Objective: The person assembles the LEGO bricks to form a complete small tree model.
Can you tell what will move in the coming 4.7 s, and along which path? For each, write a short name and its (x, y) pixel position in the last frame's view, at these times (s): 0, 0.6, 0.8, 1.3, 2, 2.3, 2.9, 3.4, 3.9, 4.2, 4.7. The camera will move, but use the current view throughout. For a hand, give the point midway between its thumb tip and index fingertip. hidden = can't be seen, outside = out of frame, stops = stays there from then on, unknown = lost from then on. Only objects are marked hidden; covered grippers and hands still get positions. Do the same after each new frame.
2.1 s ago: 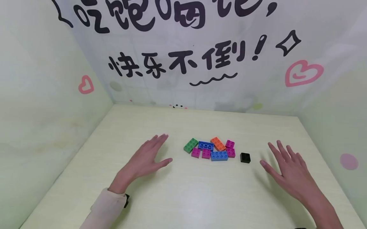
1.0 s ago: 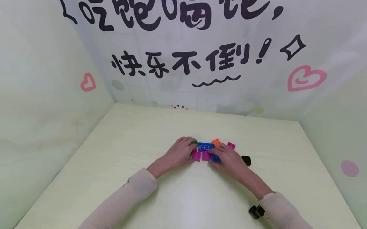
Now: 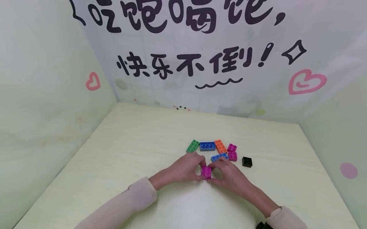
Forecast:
small magenta square brick: (232, 156) (232, 156) (232, 156) (232, 156) (232, 155) (232, 155) (233, 157) (226, 159) (209, 170) stops
right hand: (209, 176) (209, 175) (211, 174) (211, 174) (229, 159) (233, 156) (237, 159) (230, 160) (212, 171) stops

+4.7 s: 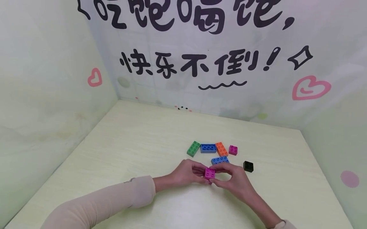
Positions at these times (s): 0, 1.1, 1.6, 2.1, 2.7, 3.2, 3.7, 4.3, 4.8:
long green brick: (193, 149) (193, 149) (193, 149) (194, 147) (192, 148) (192, 146) (202, 168) stops
left hand: (210, 178) (211, 175) (207, 160) (195, 146) (195, 149) (197, 148) (204, 172) (206, 173) (208, 173)

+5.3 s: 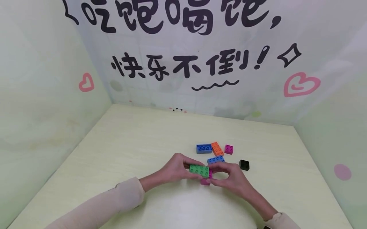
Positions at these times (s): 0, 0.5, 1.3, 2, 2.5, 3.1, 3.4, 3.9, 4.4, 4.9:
long light blue brick: (216, 160) (216, 160) (216, 160) (216, 160) (216, 161) (222, 164) (224, 171) (221, 173) stops
right hand: (208, 175) (209, 174) (209, 173) (211, 176) (219, 162) (221, 166) (223, 171) (219, 175) (216, 175) (214, 176)

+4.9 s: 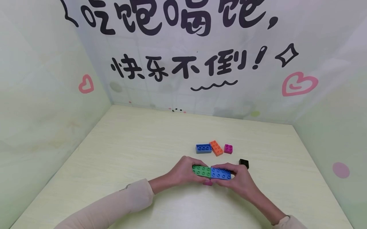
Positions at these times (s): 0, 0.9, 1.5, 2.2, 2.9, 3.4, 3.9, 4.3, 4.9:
long orange brick: (216, 148) (216, 148) (216, 148) (216, 148) (216, 148) (218, 148) (219, 150) (217, 144) (206, 151)
left hand: (210, 177) (211, 173) (213, 174) (205, 147) (214, 146) (218, 147) (218, 151) (216, 145) (205, 153)

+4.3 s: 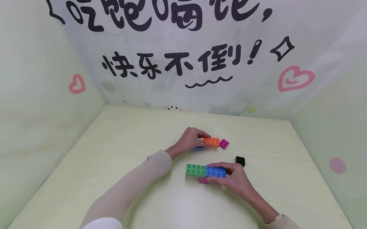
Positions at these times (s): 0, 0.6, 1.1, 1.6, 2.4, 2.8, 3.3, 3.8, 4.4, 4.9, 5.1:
long green brick: (196, 170) (196, 168) (195, 169) (193, 167) (190, 162) stops
long light blue brick: (216, 172) (216, 170) (217, 167) stops
long orange brick: (212, 142) (200, 150) (200, 162) stops
left hand: (212, 142) (200, 152) (200, 164) (200, 166) (204, 164) (203, 165) (203, 165) (206, 164) stops
right hand: (210, 173) (210, 170) (211, 168) (210, 167) (209, 165) (209, 163) (209, 164) (211, 167) (212, 166) (212, 165) (222, 163)

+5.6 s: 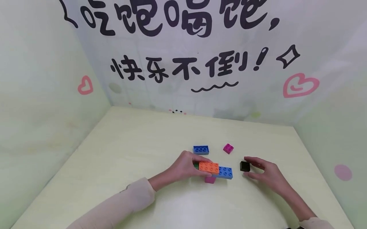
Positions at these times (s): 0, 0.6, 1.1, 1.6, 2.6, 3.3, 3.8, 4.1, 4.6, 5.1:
small black square brick: (245, 166) (242, 161) (227, 165) (224, 168) stops
left hand: (212, 171) (212, 171) (212, 171) (213, 171) (212, 172) (213, 171) (207, 154) (201, 150) (199, 155) (201, 154)
right hand: (246, 167) (242, 161) (228, 166) (222, 171) stops

